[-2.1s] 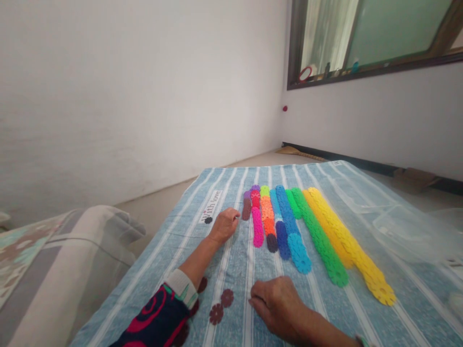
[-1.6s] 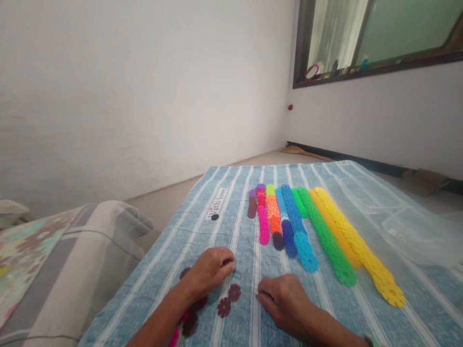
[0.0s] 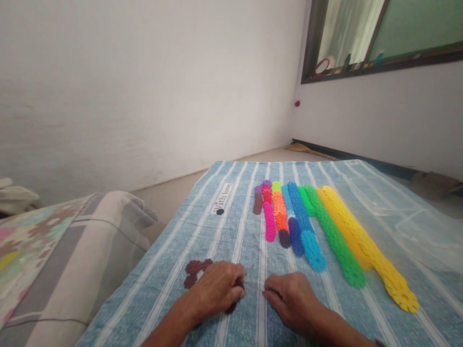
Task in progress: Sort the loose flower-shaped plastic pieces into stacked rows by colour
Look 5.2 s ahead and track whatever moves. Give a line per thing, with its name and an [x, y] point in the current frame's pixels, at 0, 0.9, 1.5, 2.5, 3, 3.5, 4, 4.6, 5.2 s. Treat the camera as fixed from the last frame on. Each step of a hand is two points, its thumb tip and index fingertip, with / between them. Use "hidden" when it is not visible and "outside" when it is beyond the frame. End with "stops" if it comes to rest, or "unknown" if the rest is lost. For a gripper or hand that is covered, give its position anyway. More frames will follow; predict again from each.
brown flower piece: [240, 285] [248, 219] [259, 207] stops
brown flower piece: [230, 307] [230, 307] [230, 307] [230, 307] [230, 307] [231, 298] [231, 297] hidden hidden
left hand: [237, 291]/[238, 296] [245, 220]/[252, 224] [257, 209]/[259, 215] [255, 211]/[256, 208] [241, 231]/[244, 235] [229, 304]/[231, 300] [226, 310]/[229, 313] [237, 283]/[240, 287] [235, 268]/[243, 268]

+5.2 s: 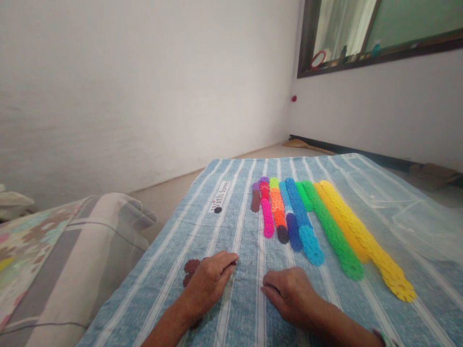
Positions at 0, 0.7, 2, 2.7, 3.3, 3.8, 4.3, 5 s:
brown flower piece: hidden hidden [231, 254] [243, 228] [256, 206] stops
left hand: [233, 266]/[241, 265] [233, 264]/[241, 265] [230, 257]/[237, 256] [240, 228]/[247, 227] [253, 208]/[258, 211] [253, 206]/[257, 210] [252, 208]/[255, 207] [229, 218]/[232, 220]

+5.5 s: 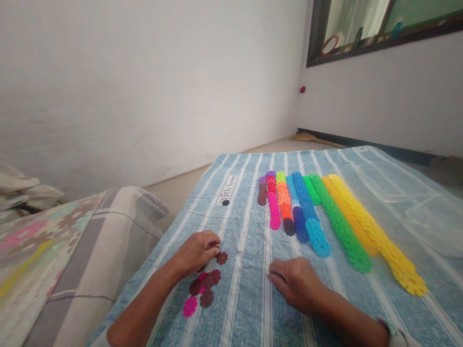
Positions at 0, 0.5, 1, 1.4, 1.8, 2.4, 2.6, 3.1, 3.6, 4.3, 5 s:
brown flower piece: [222, 257] [223, 256] [242, 229] [260, 199] [262, 200] [262, 201] [262, 201] [262, 201] [262, 201] hidden hidden
brown flower piece: [215, 250] [215, 250] [215, 250] [215, 250] [215, 250] [215, 250] [215, 250] [215, 250] [215, 251] [258, 206] [262, 201]
left hand: [217, 249]/[218, 253] [219, 260]/[221, 262] [239, 230]/[242, 232] [258, 200]/[261, 202] [259, 200]/[263, 204] [252, 203]/[256, 202] [235, 216]/[238, 218] [213, 248]/[215, 250] [214, 255]/[213, 255] [254, 207]/[258, 209] [260, 201]/[263, 205]

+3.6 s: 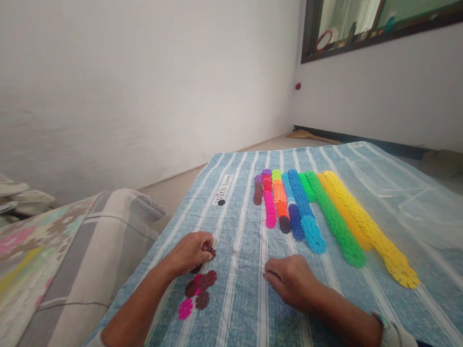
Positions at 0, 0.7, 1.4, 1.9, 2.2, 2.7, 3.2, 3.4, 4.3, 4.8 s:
brown flower piece: [211, 253] [253, 206] [257, 200] [258, 201] [258, 201] [258, 201] [258, 201] [258, 201] hidden hidden
brown flower piece: [199, 254] [199, 254] [199, 254] [199, 254] [199, 254] [200, 256] [204, 255] [208, 250] [258, 201] [258, 202]
left hand: [209, 257]/[208, 257] [250, 207]/[254, 208] [256, 201]/[259, 204] [233, 210]/[237, 211] [203, 238]/[204, 243] [200, 257]/[199, 261] [203, 262]/[207, 263] [210, 249]/[211, 256] [254, 202]/[259, 206] [257, 201]/[259, 203]

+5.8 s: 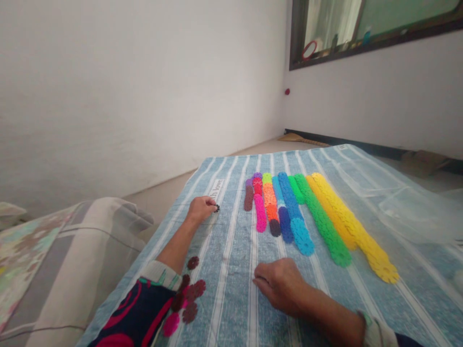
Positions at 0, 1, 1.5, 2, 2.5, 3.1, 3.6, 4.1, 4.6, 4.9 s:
brown flower piece: [193, 262] [193, 262] [194, 262] [195, 263] [202, 262] [244, 214] [248, 208] stops
black flower piece: [216, 208] [276, 231] stops
pink flower piece: [171, 324] [171, 324] [171, 324] [171, 324] [171, 324] [171, 324] [171, 324] [171, 324] [175, 329] [184, 315]
pink flower piece: [187, 295] [187, 295] [187, 295] [187, 295] [187, 295] [187, 295] [187, 295] [187, 295] [187, 295] [184, 310]
left hand: [216, 208]/[217, 207] [272, 228]/[275, 231] [216, 240]/[218, 244] [192, 273]/[198, 270] [200, 265]/[199, 266] [241, 216]/[247, 217] [245, 209]/[251, 211] [204, 246]/[207, 244] [169, 345]/[186, 300] [182, 326]/[184, 306]
right hand: [257, 280]/[262, 285] [257, 279]/[261, 281] [258, 280]/[263, 284] [260, 281]/[264, 286] [261, 274]/[263, 280] [267, 262]/[263, 262] [266, 262]/[263, 266] [267, 266]/[265, 269] [261, 278]/[259, 279] [208, 336]/[201, 308]

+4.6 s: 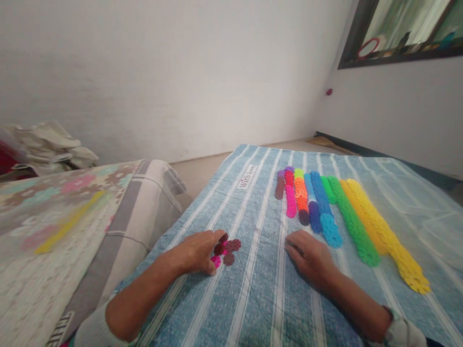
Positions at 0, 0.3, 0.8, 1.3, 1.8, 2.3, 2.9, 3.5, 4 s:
dark brown flower piece: [218, 249] [219, 246] [226, 234] [233, 223] [242, 224] [248, 214] [250, 208] stops
brown flower piece: [236, 245] [234, 245] hidden hidden hidden hidden [265, 218] stops
brown flower piece: [229, 247] [228, 247] [244, 229] [257, 214] stops
pink flower piece: [216, 261] [222, 254] [232, 245] stops
pink flower piece: [225, 249] [222, 251] [239, 233] [252, 219] [252, 218] [259, 210] [291, 210] stops
left hand: [212, 269]/[223, 246] [222, 260]/[223, 248] [247, 229]/[247, 228] [232, 226]/[229, 225] [238, 226]/[237, 225] [248, 214]/[244, 211] [250, 207]/[247, 208] stops
right hand: [288, 246]/[285, 247] [241, 273]/[237, 253] [248, 232]/[250, 229] [256, 228]/[254, 223] [250, 219]/[252, 220] [265, 207]/[261, 210] [296, 206]/[293, 210] [277, 214]/[274, 215] [253, 220]/[254, 221]

